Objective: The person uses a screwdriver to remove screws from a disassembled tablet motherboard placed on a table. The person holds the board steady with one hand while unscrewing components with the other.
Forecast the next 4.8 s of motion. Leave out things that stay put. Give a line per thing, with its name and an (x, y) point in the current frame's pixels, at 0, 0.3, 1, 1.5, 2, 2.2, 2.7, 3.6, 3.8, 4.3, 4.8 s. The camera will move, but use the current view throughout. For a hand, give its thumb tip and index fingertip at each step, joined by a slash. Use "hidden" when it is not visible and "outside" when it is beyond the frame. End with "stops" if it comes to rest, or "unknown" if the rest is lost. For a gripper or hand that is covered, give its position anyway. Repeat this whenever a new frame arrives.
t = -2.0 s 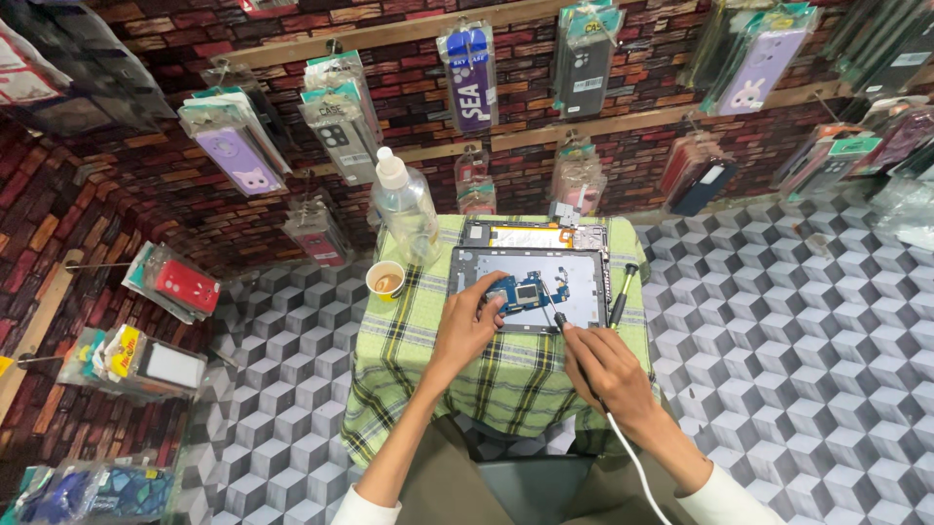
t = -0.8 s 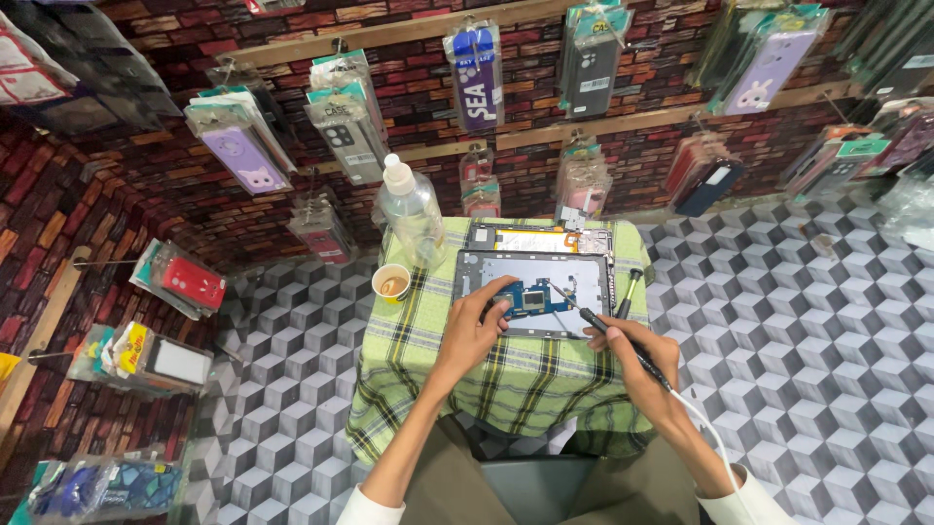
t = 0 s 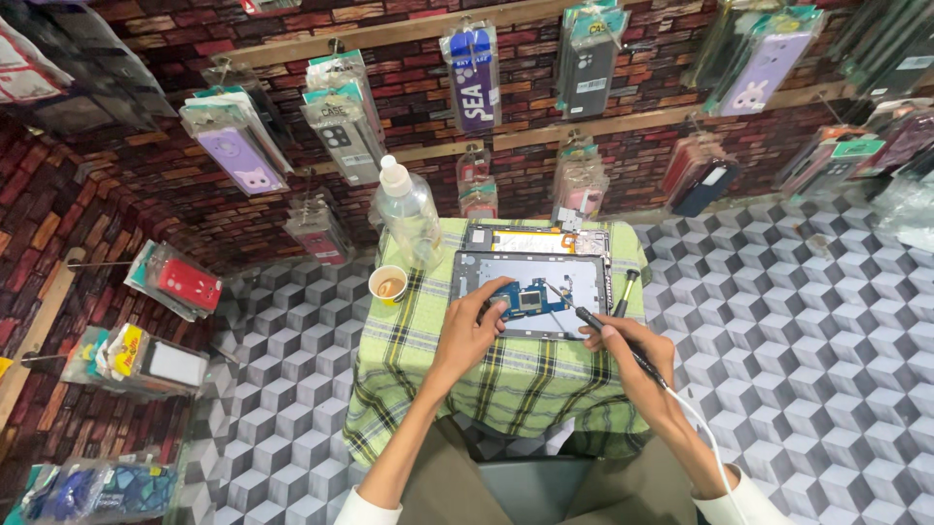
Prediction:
black soldering iron with white cord: (606, 331) (609, 332) (608, 331) (608, 332) (602, 334) (602, 333) (597, 337) (595, 338) (596, 341) (583, 349) (592, 350)
left hand: (503, 303)/(512, 280) (502, 304)/(511, 280) (502, 303)/(511, 278) (503, 302)/(512, 278) (503, 301)/(512, 278) (502, 301)/(511, 277) (504, 302)/(511, 277) (502, 302)/(511, 278) (503, 304)/(496, 268) (508, 303)/(502, 283) (510, 313)/(506, 275)
right hand: (610, 331)/(597, 317) (609, 333)/(598, 316) (606, 336)/(599, 317) (604, 335)/(598, 315) (599, 336)/(594, 316) (598, 337)/(593, 317) (594, 341)/(590, 321) (587, 344)/(585, 320) (588, 348)/(586, 325) (573, 361)/(572, 340) (582, 354)/(582, 337)

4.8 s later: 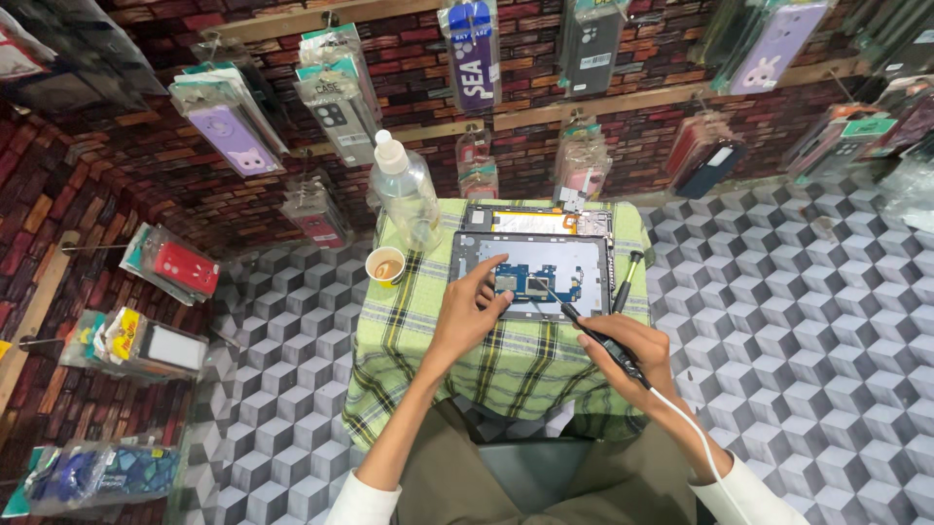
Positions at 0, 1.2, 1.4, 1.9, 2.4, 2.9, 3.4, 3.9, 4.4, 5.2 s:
black soldering iron with white cord: (594, 334) (577, 348) (576, 346) (575, 347) (576, 344) (575, 343) (573, 340) (573, 340) (566, 344) (561, 348)
right hand: (584, 338)/(584, 321) (573, 348)/(569, 326) (573, 348)/(568, 324) (570, 348)/(565, 321) (569, 347)/(566, 321) (568, 346)/(565, 319) (568, 342)/(565, 318) (568, 343)/(566, 319) (563, 347)/(557, 319) (555, 349)/(549, 321)

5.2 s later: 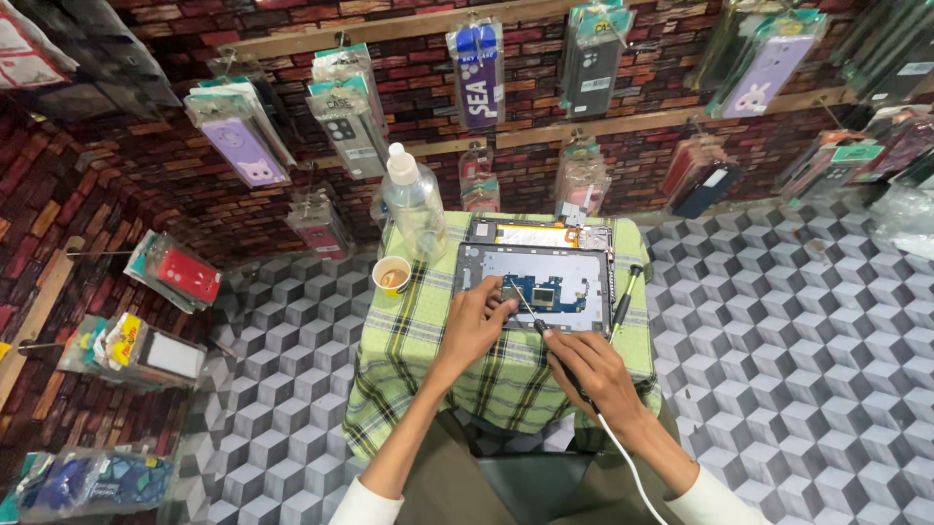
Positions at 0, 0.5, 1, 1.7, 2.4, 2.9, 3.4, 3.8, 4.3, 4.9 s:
black soldering iron with white cord: (560, 359) (554, 358) (548, 354) (546, 357) (546, 356) (545, 356) (548, 354) (550, 354) (551, 352) (542, 357)

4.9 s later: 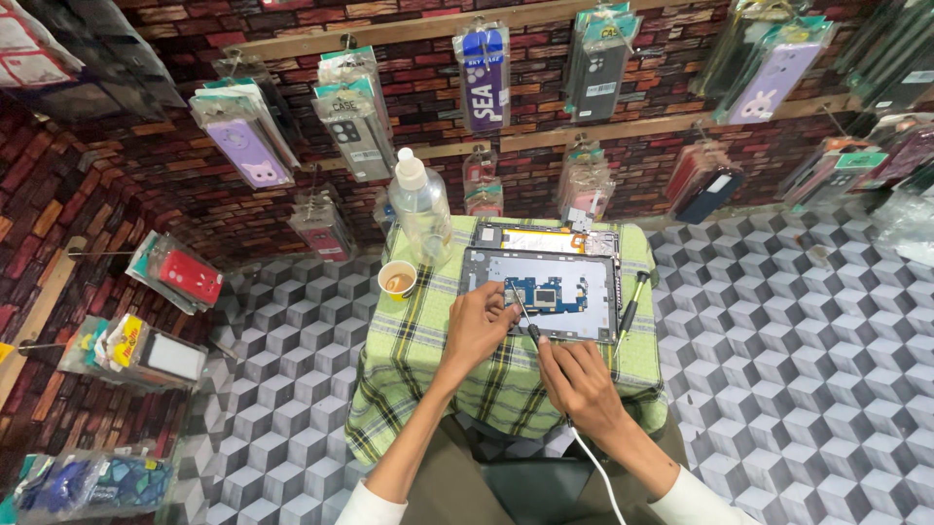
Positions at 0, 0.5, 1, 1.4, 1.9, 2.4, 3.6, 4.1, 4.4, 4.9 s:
black soldering iron with white cord: (547, 362) (551, 357) (597, 353) (598, 355) (600, 350) (606, 350) (599, 357) (598, 357) stops
right hand: (544, 361)/(543, 338) (546, 355)/(549, 333) (588, 350)/(585, 330) (584, 352)/(584, 334) (588, 348)/(585, 330) (593, 344)/(587, 328) (584, 352)/(583, 337) (584, 355)/(583, 340) stops

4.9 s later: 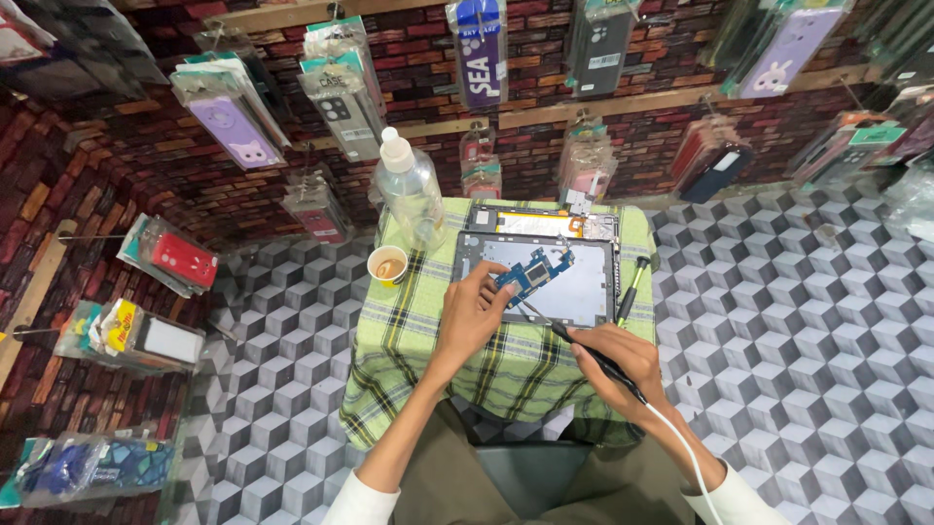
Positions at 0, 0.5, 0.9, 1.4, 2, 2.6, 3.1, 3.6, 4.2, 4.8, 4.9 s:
blue circuit board: (533, 273) (532, 271) (531, 272) (533, 270) (530, 269) (538, 296) (539, 292) (539, 289) (544, 292) (539, 288) (537, 288)
black soldering iron with white cord: (588, 350) (587, 351) (585, 350) (587, 352) (622, 329) (648, 318) (637, 323) (632, 332) (642, 342) (627, 346) (623, 346)
right hand: (578, 348)/(574, 334) (576, 346)/(572, 331) (576, 345)/(574, 334) (577, 346)/(574, 335) (618, 329)/(606, 313) (644, 315)/(634, 297) (629, 324)/(621, 303) (619, 329)/(621, 310) (627, 337)/(629, 326) (614, 337)/(618, 320) (609, 340)/(614, 322)

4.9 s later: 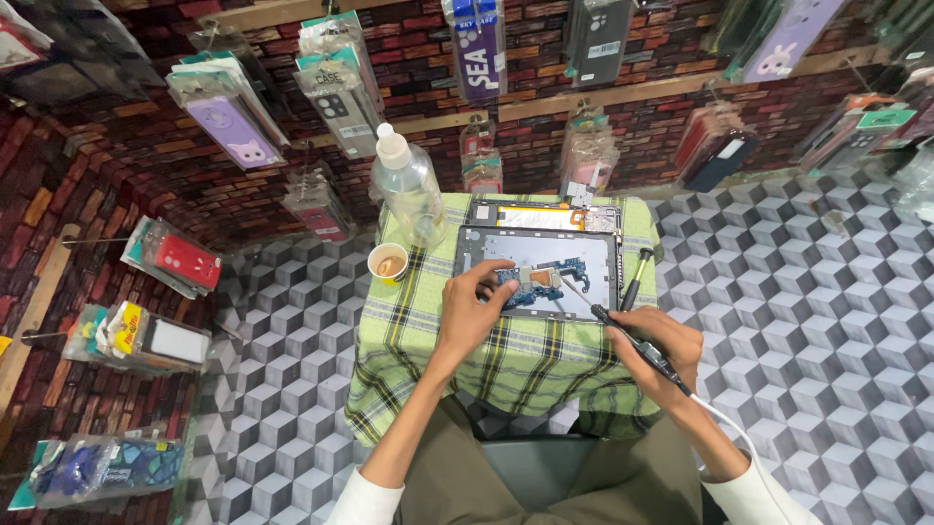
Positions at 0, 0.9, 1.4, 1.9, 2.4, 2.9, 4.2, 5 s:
black soldering iron with white cord: (626, 335) (618, 338) (617, 347) (595, 353) (603, 354) (611, 354) (616, 351) (619, 351)
right hand: (612, 330)/(617, 312) (604, 330)/(605, 320) (603, 335)/(604, 325) (583, 345)/(582, 334) (592, 341)/(593, 337) (599, 340)/(601, 336) (605, 337)/(607, 336) (608, 337)/(611, 335)

